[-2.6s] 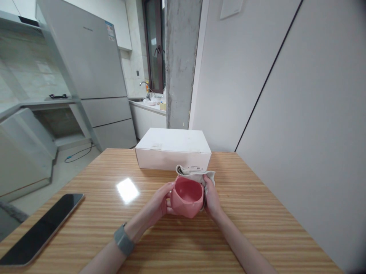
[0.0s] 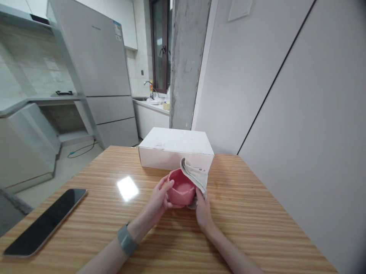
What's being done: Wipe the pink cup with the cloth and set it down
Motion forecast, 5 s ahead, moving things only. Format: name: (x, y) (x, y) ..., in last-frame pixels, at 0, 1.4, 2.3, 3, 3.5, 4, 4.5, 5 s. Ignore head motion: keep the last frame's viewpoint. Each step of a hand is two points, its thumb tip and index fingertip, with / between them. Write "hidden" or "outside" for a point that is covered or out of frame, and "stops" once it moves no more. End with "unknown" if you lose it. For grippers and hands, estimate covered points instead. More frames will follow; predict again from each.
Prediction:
pink faceted cup: (181, 189) (182, 187) (182, 189) (184, 187) (183, 189) (186, 188) (179, 192) (189, 187)
light grey cloth: (196, 178) (198, 187) (198, 185) (202, 183) (199, 184) (204, 186) (197, 193) (205, 184)
left hand: (176, 181)/(175, 174) (179, 185)/(176, 172) (190, 204)/(174, 172) (175, 182)/(183, 179) (174, 181)/(182, 181) (175, 183)/(188, 180) (176, 185)/(188, 182) (181, 188)/(189, 183)
right hand: (196, 186)/(193, 178) (198, 187)/(192, 179) (199, 186)/(193, 178) (207, 178)/(197, 175) (200, 189)/(197, 181) (209, 183)/(198, 176) (193, 201)/(194, 183) (211, 180)/(199, 180)

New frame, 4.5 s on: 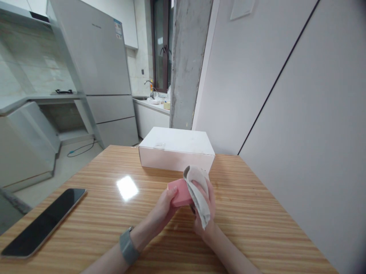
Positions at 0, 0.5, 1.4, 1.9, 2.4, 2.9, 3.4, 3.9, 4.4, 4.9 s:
pink faceted cup: (180, 193) (190, 188) (194, 194) (183, 196) (169, 195) (181, 190) (171, 176) (174, 184) (180, 188) (178, 183)
light grey cloth: (198, 193) (206, 184) (209, 179) (197, 183) (182, 192) (195, 181) (182, 202) (198, 183) (196, 189) (192, 188)
left hand: (177, 185)/(189, 182) (182, 188)/(189, 183) (186, 196)/(184, 180) (181, 189)/(180, 176) (167, 178)/(182, 177) (179, 185)/(180, 181) (162, 173)/(182, 177) (159, 172)/(178, 172) (184, 193)/(173, 170) (179, 185)/(175, 173)
right hand: (194, 202)/(195, 184) (212, 181)/(200, 180) (211, 179)/(201, 173) (198, 188)/(191, 175) (181, 211)/(174, 188) (195, 187)/(188, 177) (180, 222)/(173, 202) (200, 189)/(196, 177) (199, 176)/(182, 174) (193, 187)/(186, 186)

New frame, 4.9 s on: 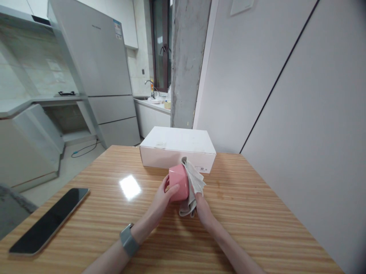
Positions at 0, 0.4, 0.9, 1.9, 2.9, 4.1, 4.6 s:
pink faceted cup: (179, 183) (183, 185) (176, 181) (219, 187) (243, 191) stops
light grey cloth: (193, 187) (200, 189) (200, 193) (256, 236) (268, 242) stops
left hand: (179, 184)/(176, 173) (189, 200)/(174, 169) (183, 193)/(167, 166) (229, 205)/(212, 171) (250, 211)/(241, 183) (173, 230)/(171, 240) (173, 228)/(171, 238)
right hand: (193, 186)/(186, 185) (201, 176)/(191, 173) (209, 183)/(196, 180) (281, 249)/(271, 209) (280, 230)/(272, 214) (193, 236)/(192, 250) (193, 236)/(192, 250)

